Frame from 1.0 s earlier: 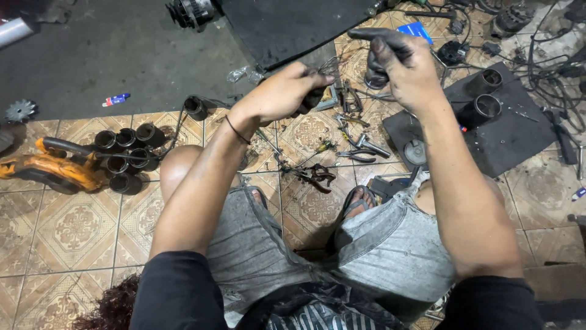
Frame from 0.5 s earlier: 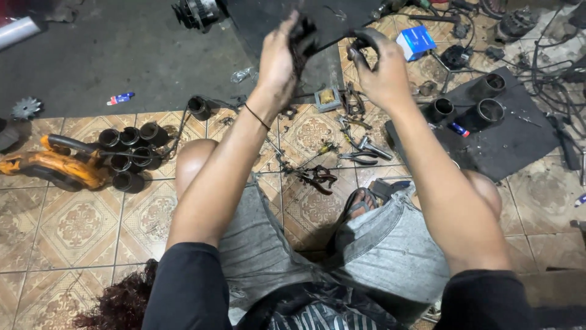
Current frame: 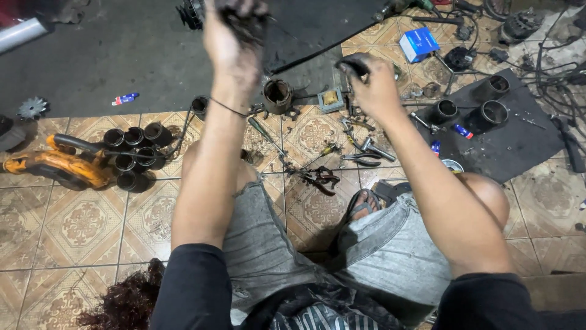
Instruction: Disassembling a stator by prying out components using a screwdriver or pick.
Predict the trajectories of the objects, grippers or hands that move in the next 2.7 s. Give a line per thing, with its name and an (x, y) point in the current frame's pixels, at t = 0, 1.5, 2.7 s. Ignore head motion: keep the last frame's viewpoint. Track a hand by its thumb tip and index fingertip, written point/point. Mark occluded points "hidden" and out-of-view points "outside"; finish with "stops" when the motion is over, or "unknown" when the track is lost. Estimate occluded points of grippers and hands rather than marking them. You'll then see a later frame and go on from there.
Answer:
black greasy stator with wire winding: (245, 20) (319, 90) (234, 22)
left hand: outside/(230, 3) (329, 78)/(326, 93) outside
right hand: (347, 71)/(340, 63) (389, 51)/(387, 48) (324, 88)/(322, 91)

